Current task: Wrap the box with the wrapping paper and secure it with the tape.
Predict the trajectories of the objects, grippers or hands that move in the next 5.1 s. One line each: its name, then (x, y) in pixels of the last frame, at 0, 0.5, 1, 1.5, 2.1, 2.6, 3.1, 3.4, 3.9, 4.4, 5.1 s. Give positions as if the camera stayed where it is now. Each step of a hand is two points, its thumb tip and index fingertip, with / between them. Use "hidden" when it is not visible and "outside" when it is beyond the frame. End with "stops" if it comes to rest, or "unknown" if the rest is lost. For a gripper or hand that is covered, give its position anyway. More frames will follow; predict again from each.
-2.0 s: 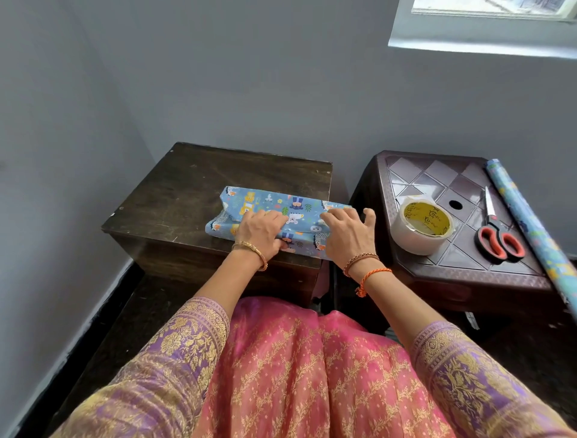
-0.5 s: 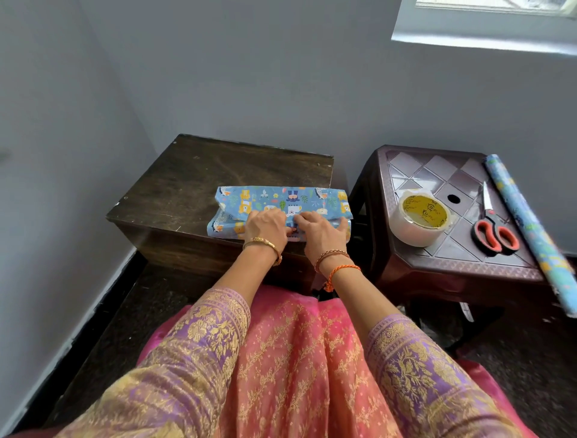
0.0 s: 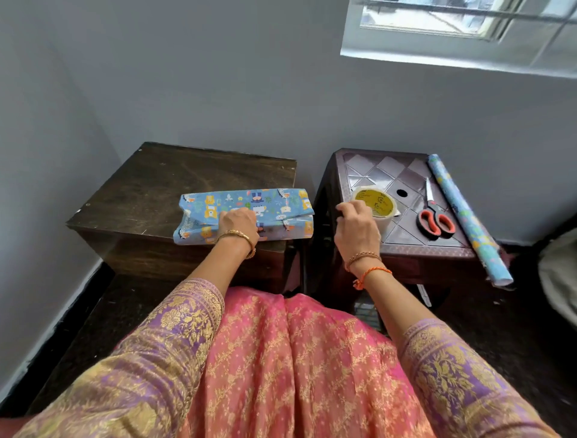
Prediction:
roll of clear tape with yellow core: (373, 209) (371, 207) (370, 206) (368, 207) (366, 205) (365, 206) stops
strip of clear tape: hidden hidden hidden hidden hidden hidden hidden (346, 229) (322, 209) (249, 216) (250, 219)
right hand: (345, 221)/(341, 210) (357, 209)/(363, 205) (363, 202)/(364, 205) (360, 207)/(362, 209) (356, 207)/(353, 204) (355, 216)/(350, 213) (356, 226)/(347, 223) (350, 217)/(350, 225) (327, 199)/(323, 200) (249, 205)/(254, 212) (249, 206)/(255, 219)

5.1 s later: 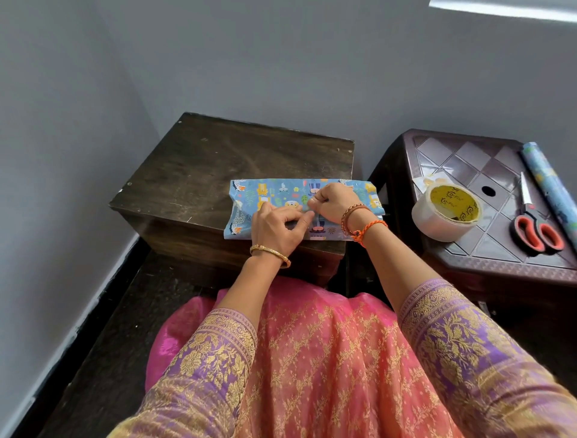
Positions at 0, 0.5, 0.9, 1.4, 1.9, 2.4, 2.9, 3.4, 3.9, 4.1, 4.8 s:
left hand: (315, 209)/(307, 219) (314, 219)/(304, 212) (315, 217)/(309, 216) (320, 222)/(305, 215) (315, 217)/(304, 206) (309, 202)/(292, 197) (316, 197)/(292, 197) (316, 198)/(291, 197) (316, 199)/(291, 197) (313, 197)/(290, 196) (309, 217)/(295, 205)
right hand: (309, 199)/(314, 214) (308, 201)/(311, 212) (308, 202)/(310, 205) (306, 204)/(309, 202) (312, 197)/(316, 207) (305, 217)/(314, 203) (303, 220)/(314, 200) (306, 220)/(315, 197) (305, 228)/(313, 196) (310, 235)/(313, 196) (334, 263)/(335, 227)

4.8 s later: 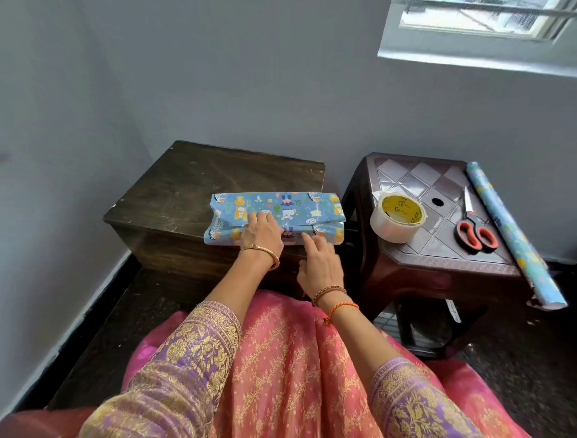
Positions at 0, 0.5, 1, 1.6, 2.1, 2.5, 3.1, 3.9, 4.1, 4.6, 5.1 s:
box wrapped in blue patterned paper: (276, 217) (278, 216) (284, 225) (299, 218) (304, 205) (309, 193) (354, 139) (347, 203) (355, 211) (361, 211) (338, 208)
left hand: (279, 224)/(268, 215) (266, 213)/(266, 200) (268, 199)/(260, 198) (290, 208)/(264, 177) (314, 209)/(263, 135) (311, 209)/(265, 141) (340, 142)/(294, 35) (335, 229)/(331, 181) (345, 242)/(350, 198) (345, 235)/(344, 193) (324, 228)/(324, 198)
right hand: (301, 264)/(302, 232) (297, 233)/(301, 233) (304, 212)/(298, 212) (310, 198)/(317, 194) (306, 185)/(341, 141) (323, 187)/(357, 146) (395, 113)/(432, 54) (374, 215)/(414, 159) (381, 228)/(393, 187) (390, 223)/(409, 172) (349, 227)/(351, 186)

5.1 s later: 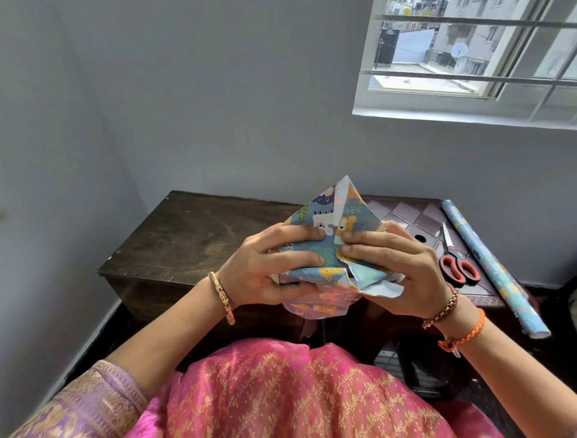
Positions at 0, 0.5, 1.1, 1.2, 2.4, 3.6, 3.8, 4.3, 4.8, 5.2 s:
box wrapped in blue patterned paper: (329, 257) (322, 256) (317, 255) (314, 252) (313, 251) (313, 254) (312, 250) (314, 258) (312, 278) (307, 283)
left hand: (318, 276)/(316, 249) (318, 268)/(319, 223) (311, 265)/(312, 223) (306, 261)/(305, 218) (307, 268)/(307, 240) (309, 268)/(307, 227) (309, 265)/(305, 225) (309, 274)/(307, 228) (309, 277)/(308, 227) (311, 286)/(320, 236)
right hand: (341, 273)/(339, 237) (334, 261)/(325, 231) (339, 256)/(365, 211) (344, 249)/(363, 222) (341, 227)/(331, 229) (330, 224)/(333, 216) (329, 223)/(325, 221) (324, 228)/(335, 186) (326, 231)/(318, 218) (324, 220)/(313, 208)

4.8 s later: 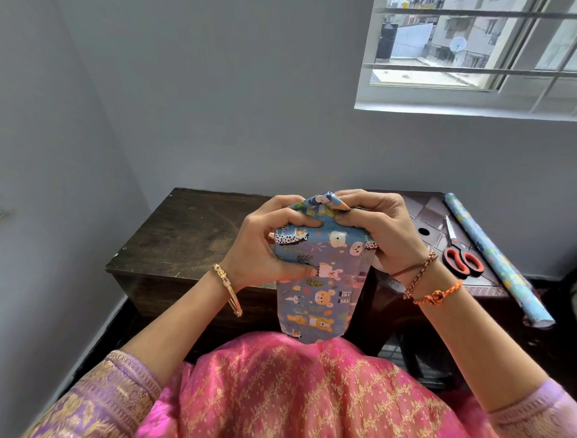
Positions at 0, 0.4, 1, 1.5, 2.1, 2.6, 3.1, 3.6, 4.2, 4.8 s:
box wrapped in blue patterned paper: (322, 268) (317, 273) (311, 269) (320, 274) (319, 275) (321, 278) (319, 300) (313, 313) (301, 305) (304, 294)
left hand: (318, 268)/(317, 219) (321, 276)/(329, 228) (312, 269)/(313, 221) (319, 275)/(325, 227) (318, 270)/(316, 212) (322, 271)/(323, 216) (318, 260)/(318, 212) (301, 259)/(302, 223) (304, 266)/(303, 235) (315, 276)/(316, 247)
right hand: (335, 222)/(328, 209) (332, 212)/(323, 200) (331, 216)/(329, 188) (335, 228)/(322, 215) (332, 225)/(322, 216) (344, 227)/(327, 214) (333, 218)/(324, 200) (317, 223)/(309, 221) (306, 223)/(305, 223) (315, 246)/(314, 220)

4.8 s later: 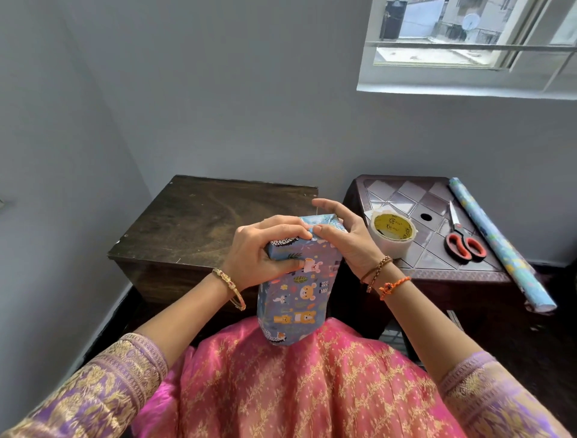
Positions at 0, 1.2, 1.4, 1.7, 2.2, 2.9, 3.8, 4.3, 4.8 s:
box wrapped in blue patterned paper: (299, 278) (321, 252) (321, 250) (317, 246) (316, 245) (317, 246) stops
strip of clear tape: hidden hidden hidden hidden hidden hidden (376, 264) (379, 188) (352, 183)
left hand: (310, 260)/(311, 231) (329, 238)/(330, 210) (332, 234)/(334, 207) (327, 229)/(328, 201) (328, 229)/(328, 200) (327, 229)/(327, 200) (330, 231)/(331, 203) (328, 228)/(334, 197) (330, 220)/(334, 185)
right hand: (311, 230)/(310, 204) (393, 237)/(391, 230) (383, 235)/(383, 225) (387, 230)/(393, 226) (385, 230)/(391, 229) (385, 239)/(389, 236) (378, 256)/(385, 258) (387, 178)/(391, 185) (361, 178)/(353, 180)

